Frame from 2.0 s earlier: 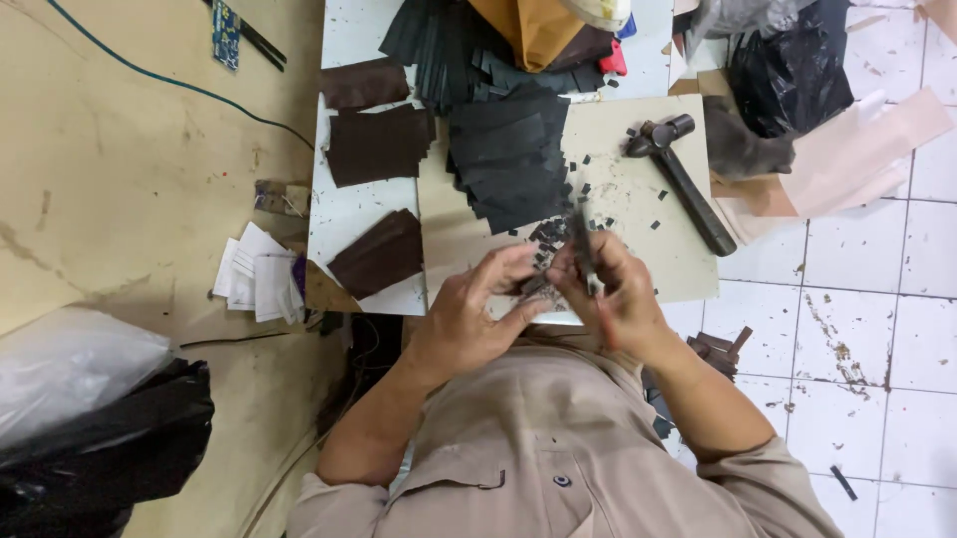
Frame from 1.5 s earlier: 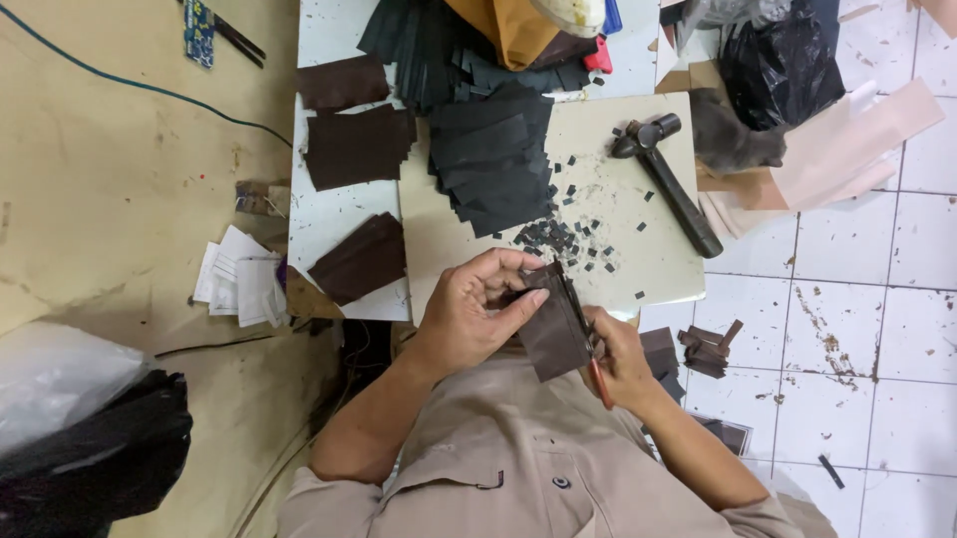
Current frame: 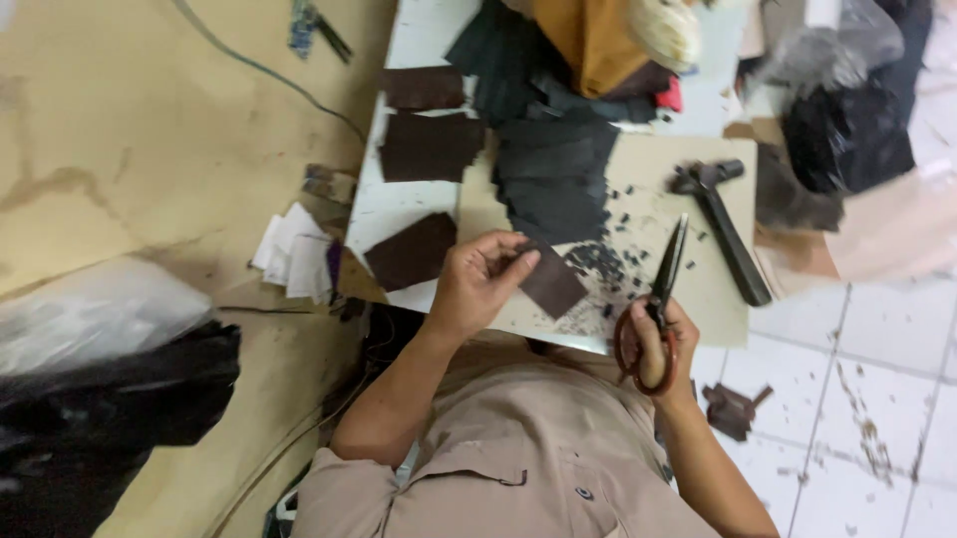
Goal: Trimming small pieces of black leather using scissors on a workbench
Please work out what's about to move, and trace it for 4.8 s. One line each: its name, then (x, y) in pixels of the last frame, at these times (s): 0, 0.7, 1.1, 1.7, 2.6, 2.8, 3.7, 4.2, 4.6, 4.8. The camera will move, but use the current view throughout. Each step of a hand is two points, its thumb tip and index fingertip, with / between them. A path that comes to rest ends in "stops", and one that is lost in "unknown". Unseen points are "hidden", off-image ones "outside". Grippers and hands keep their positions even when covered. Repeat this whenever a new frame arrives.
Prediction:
red-handled metal scissors: (656, 308) (645, 283) (647, 281) (638, 309) (664, 330) (668, 328) (643, 312) (653, 319) (632, 358) (628, 367)
dark brown leather rectangle: (549, 279) (418, 86) (429, 87) stops
dark brown leather rectangle: hidden hidden hidden (461, 264) (572, 329) (577, 328) (573, 325) (601, 323) (601, 356) (603, 355)
left hand: (533, 258)/(529, 244) (388, 77)/(390, 77) (423, 208)/(415, 195) (467, 256)/(464, 243) (571, 297)/(573, 289) (577, 297)/(578, 291) (589, 305)/(598, 304) (602, 307)/(610, 284) (597, 311)/(609, 252) (602, 312)/(617, 272)
right hand: (637, 304)/(627, 314) (627, 285)/(622, 290) (630, 282)/(622, 283) (607, 316)/(618, 316) (658, 339)/(671, 303) (668, 344)/(675, 304) (589, 295)/(602, 288) (615, 299)/(627, 297) (613, 356)/(606, 355) (611, 375)/(607, 372)

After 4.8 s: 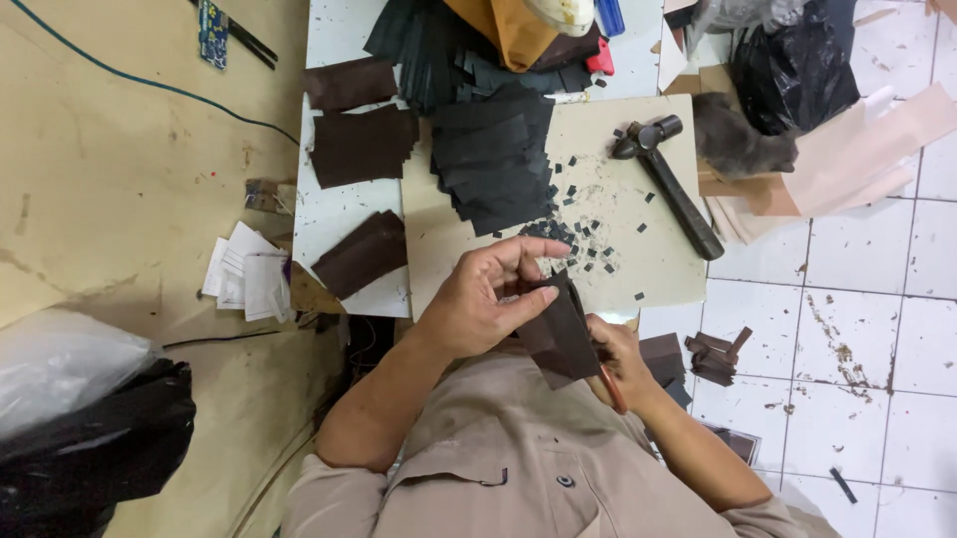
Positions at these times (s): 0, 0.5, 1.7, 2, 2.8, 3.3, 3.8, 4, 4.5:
red-handled metal scissors: (592, 341) (588, 339) (611, 260) (610, 257) (611, 262) (580, 297) (619, 305) stops
dark brown leather rectangle: (559, 335) (553, 330) (344, 79) (350, 80) (365, 83) stops
dark brown leather rectangle: hidden hidden hidden hidden (384, 237) (437, 265) (514, 311) (519, 312) (523, 311)
left hand: (551, 292)/(561, 249) (546, 291)/(560, 262) (285, 61)/(280, 47) (392, 74)/(347, 19) (381, 238)/(366, 221) (440, 251)/(438, 245) (509, 279)/(509, 279) (514, 281)/(514, 278) (523, 281)/(525, 276)
right hand: (575, 351)/(573, 348) (571, 345)/(574, 347) (592, 266)/(586, 277) (591, 265)/(587, 273) (594, 266)/(586, 271) (577, 318)/(583, 295) (625, 319)/(625, 278) (629, 315)/(628, 282) (632, 312)/(629, 274)

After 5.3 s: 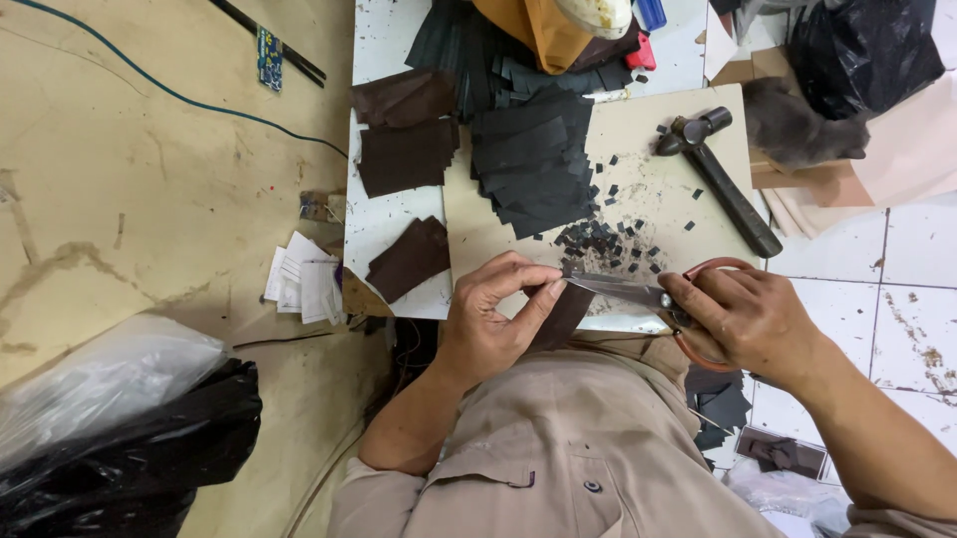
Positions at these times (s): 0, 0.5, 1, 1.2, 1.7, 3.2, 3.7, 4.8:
red-handled metal scissors: (664, 300) (662, 306) (661, 306) (661, 303) (630, 273) (659, 278) (647, 277) (622, 335)
dark brown leather rectangle: (561, 309) (565, 308) (564, 299) (569, 288) (571, 290) (577, 332) (575, 339) (577, 311)
left hand: (560, 284)/(561, 278) (562, 286)/(565, 278) (561, 286)/(563, 276) (556, 282)/(559, 274) (565, 284)/(570, 283) (586, 300)/(590, 284) (584, 298)/(586, 297) (567, 279)/(575, 252)
right hand: (671, 315)/(664, 277) (672, 327)/(662, 294) (671, 323)/(666, 291) (649, 341)/(656, 302) (576, 277)/(591, 258) (616, 294)/(619, 272) (587, 295)/(607, 271) (602, 342)/(604, 341)

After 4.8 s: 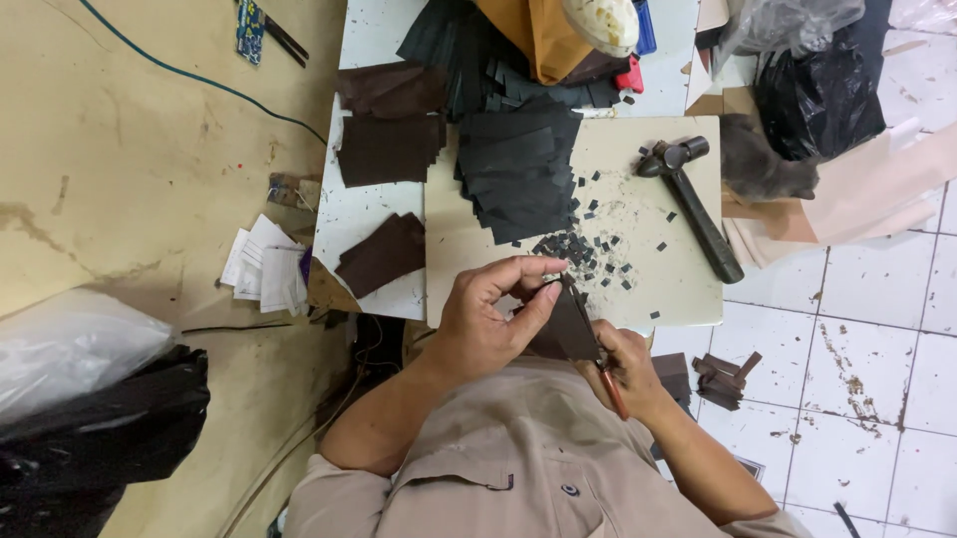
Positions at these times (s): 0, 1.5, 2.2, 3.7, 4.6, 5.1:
red-handled metal scissors: (597, 348) (623, 289) (625, 282) stops
dark brown leather rectangle: (562, 323) (502, 248) (374, 86) (408, 86) (399, 85) (385, 87)
left hand: (555, 289)/(564, 264) (476, 225)/(478, 213) (416, 56)/(403, 47) (355, 73)/(383, 65) (361, 78)/(375, 72) (366, 145)/(351, 125)
right hand: (577, 353)/(579, 353) (603, 293)/(595, 306) (606, 287)/(600, 293) (608, 285)/(601, 289) (607, 282)/(601, 285) (610, 281)/(603, 281)

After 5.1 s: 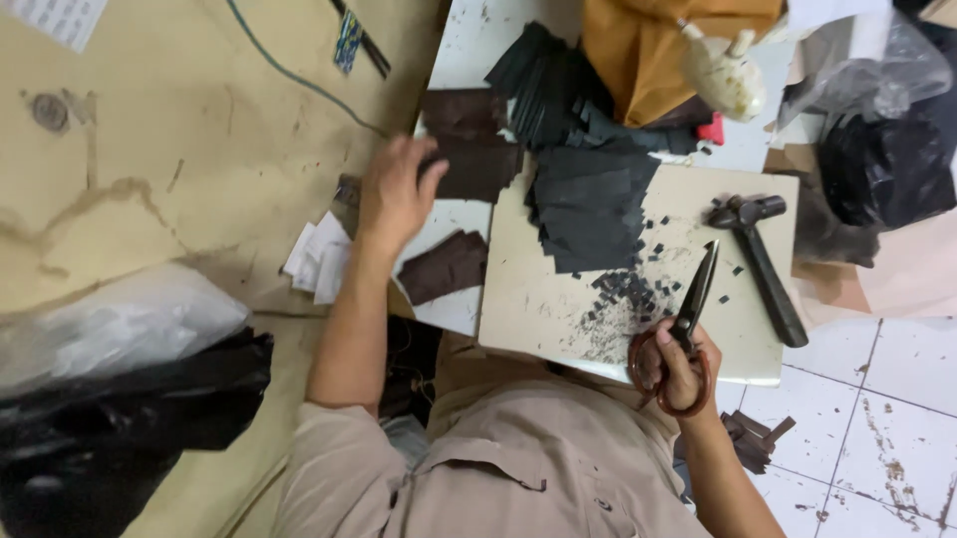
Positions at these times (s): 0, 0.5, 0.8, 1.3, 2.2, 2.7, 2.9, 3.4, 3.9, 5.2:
red-handled metal scissors: (683, 329) (677, 339) (672, 353) (700, 384) (702, 377) (690, 375) (683, 374) (708, 363) (690, 358) (654, 398)
dark brown leather rectangle: hidden (458, 262) (459, 267) (593, 360) (622, 372) (629, 366) (626, 357) (642, 342) (635, 381) (628, 373)
left hand: (444, 165)/(433, 145) (454, 255)/(441, 239) (450, 251)/(443, 247) (588, 333)/(590, 314) (619, 345)/(623, 343) (622, 334)/(624, 338) (618, 326)/(620, 323) (630, 332)/(640, 330) (639, 343)/(647, 325) (630, 336)/(645, 311)
right hand: (664, 330)/(656, 329) (662, 342)/(648, 345) (644, 359)/(640, 358) (704, 398)/(707, 360) (696, 403)/(710, 356) (699, 396)/(691, 360) (677, 399)/(675, 373) (643, 347)/(667, 330) (647, 328)/(663, 326) (635, 398)/(634, 393)

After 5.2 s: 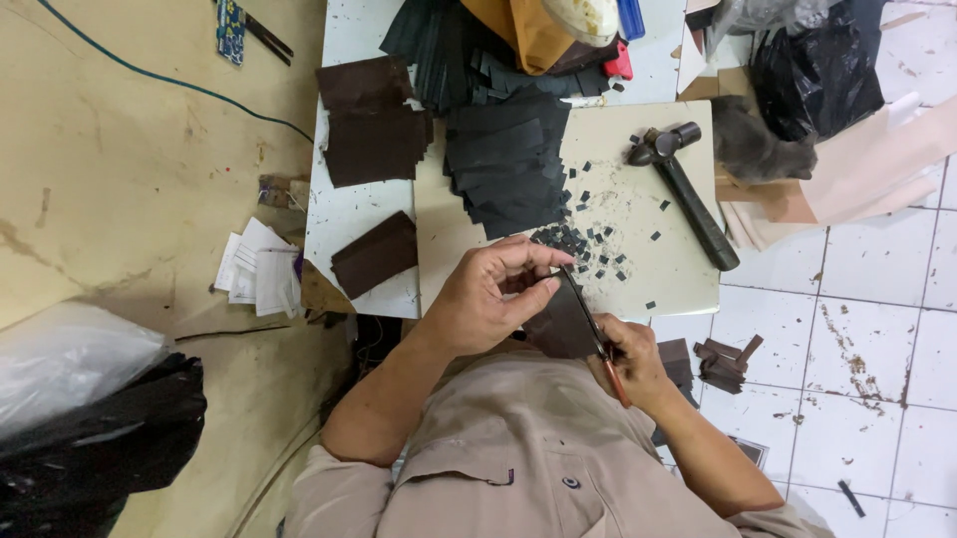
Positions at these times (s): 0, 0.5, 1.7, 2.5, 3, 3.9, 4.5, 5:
red-handled metal scissors: (601, 341) (626, 318) (613, 267) stops
dark brown leather rectangle: (562, 321) (559, 313) (339, 68) (354, 77) (377, 73) (365, 77) stops
left hand: (556, 283)/(568, 256) (555, 277)/(571, 250) (401, 63)/(375, 47) (338, 78)/(321, 48) (352, 72)/(348, 61) (337, 54)/(341, 55) (394, 238)/(384, 219) (394, 238)/(384, 229)
right hand: (583, 344)/(582, 339) (614, 327)/(593, 331) (597, 271)/(588, 278) (597, 273)/(592, 276) (595, 271)/(588, 273) (597, 267)/(589, 269) (597, 265)/(589, 267) (588, 267)/(585, 268)

